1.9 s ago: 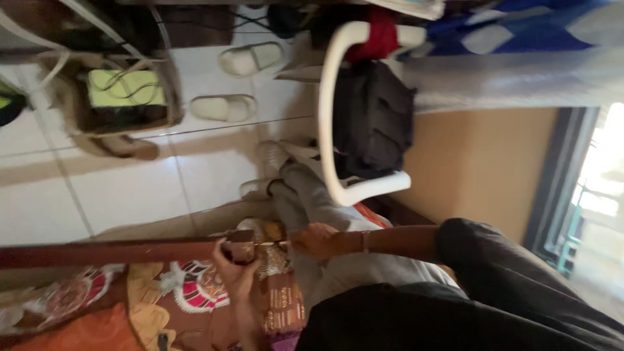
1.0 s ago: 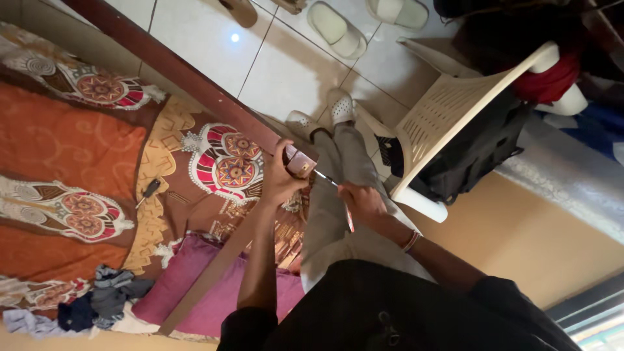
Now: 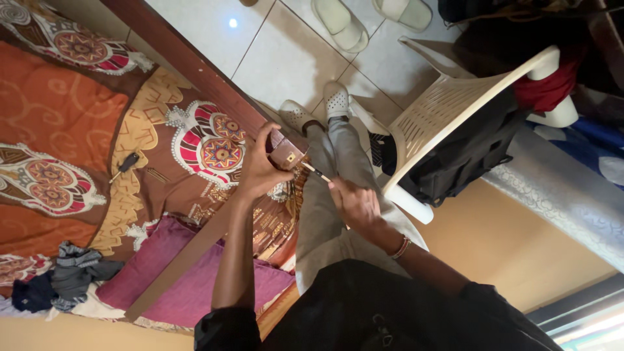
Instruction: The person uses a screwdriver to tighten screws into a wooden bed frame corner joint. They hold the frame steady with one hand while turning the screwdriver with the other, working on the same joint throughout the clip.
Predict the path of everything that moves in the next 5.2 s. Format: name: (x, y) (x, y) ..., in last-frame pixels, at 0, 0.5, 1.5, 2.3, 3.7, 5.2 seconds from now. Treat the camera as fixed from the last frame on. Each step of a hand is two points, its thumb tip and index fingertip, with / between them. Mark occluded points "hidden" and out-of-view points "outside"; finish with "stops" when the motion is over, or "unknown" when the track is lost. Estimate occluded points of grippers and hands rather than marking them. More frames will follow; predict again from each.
screwdriver with metal shaft and dark handle: (329, 181) (325, 186) (342, 178) (340, 175) (349, 189) (324, 228)
left hand: (291, 173)/(276, 126) (296, 171)/(279, 120) (310, 174)/(291, 124) (305, 166)/(289, 116) (317, 177)/(278, 116) (253, 172)/(248, 183)
right hand: (331, 187)/(332, 182) (329, 181)/(338, 203) (344, 183)/(350, 192) (346, 189)/(343, 176) (350, 198)/(354, 203) (329, 234)/(328, 226)

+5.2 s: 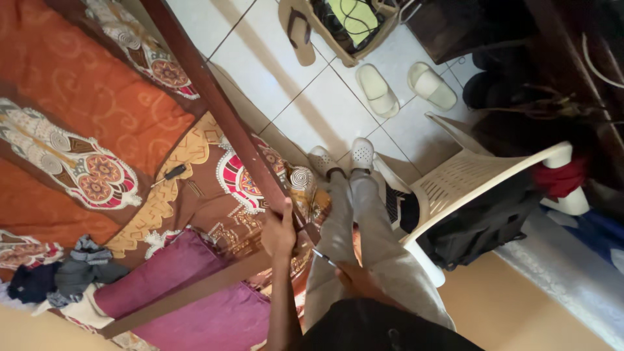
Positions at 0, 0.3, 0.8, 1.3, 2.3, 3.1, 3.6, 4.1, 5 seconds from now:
screwdriver with metal shaft and dark handle: (333, 264) (340, 260) (341, 260) (333, 235) (331, 233) (333, 243) (325, 241) (331, 238) (330, 244)
left hand: (290, 199)/(276, 207) (296, 191)/(281, 202) (305, 181)/(285, 194) (304, 174)/(285, 184) (305, 171)/(281, 176) (306, 173)/(286, 178) (304, 170)/(282, 176) stops
right hand: (338, 271)/(337, 264) (346, 269)/(345, 264) (340, 271)/(339, 262) (334, 252)/(337, 252) (332, 246)/(334, 241) (339, 251)/(338, 247) (330, 251)/(329, 251) (334, 247)/(337, 254) (335, 250)/(330, 258)

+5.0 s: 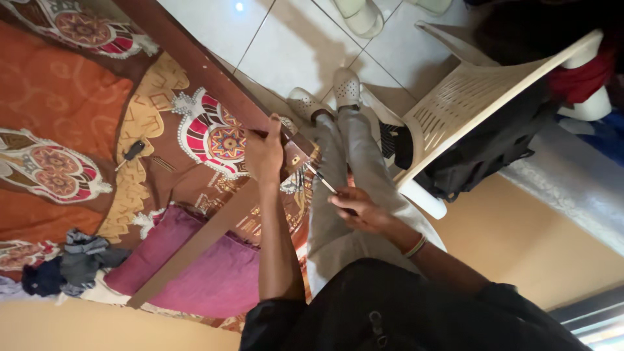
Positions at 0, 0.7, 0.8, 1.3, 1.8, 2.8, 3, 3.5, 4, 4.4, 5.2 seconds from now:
screwdriver with metal shaft and dark handle: (331, 189) (332, 187) (329, 188) (331, 184) (325, 186) (329, 182) (329, 189) (332, 188) (333, 186) (335, 187) (332, 174)
right hand: (338, 195)/(335, 204) (337, 185)/(350, 205) (338, 185)/(351, 206) (334, 192)/(340, 191) (331, 188)/(339, 210) (334, 188)/(339, 196) (331, 184)/(341, 208) (331, 201)/(335, 202) (334, 197)/(336, 183) (337, 194)/(337, 180) (342, 187)/(338, 179)

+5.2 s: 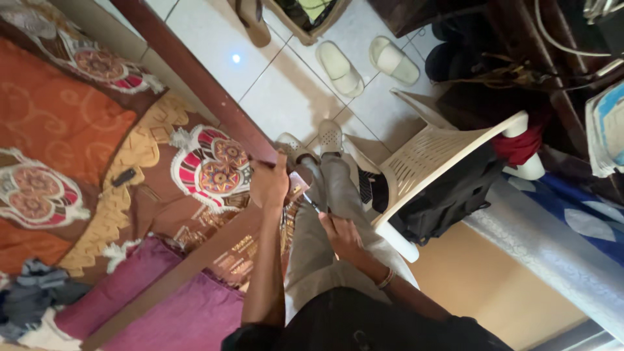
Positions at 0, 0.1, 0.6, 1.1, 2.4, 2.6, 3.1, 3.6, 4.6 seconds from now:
right hand: (325, 223)/(323, 215) (324, 217)/(324, 215) (334, 209)/(339, 230) (323, 222)/(331, 222) (325, 222)/(324, 214) (321, 221)/(320, 217) (329, 224)/(330, 233) (325, 223)/(330, 228) (320, 228)/(322, 227)

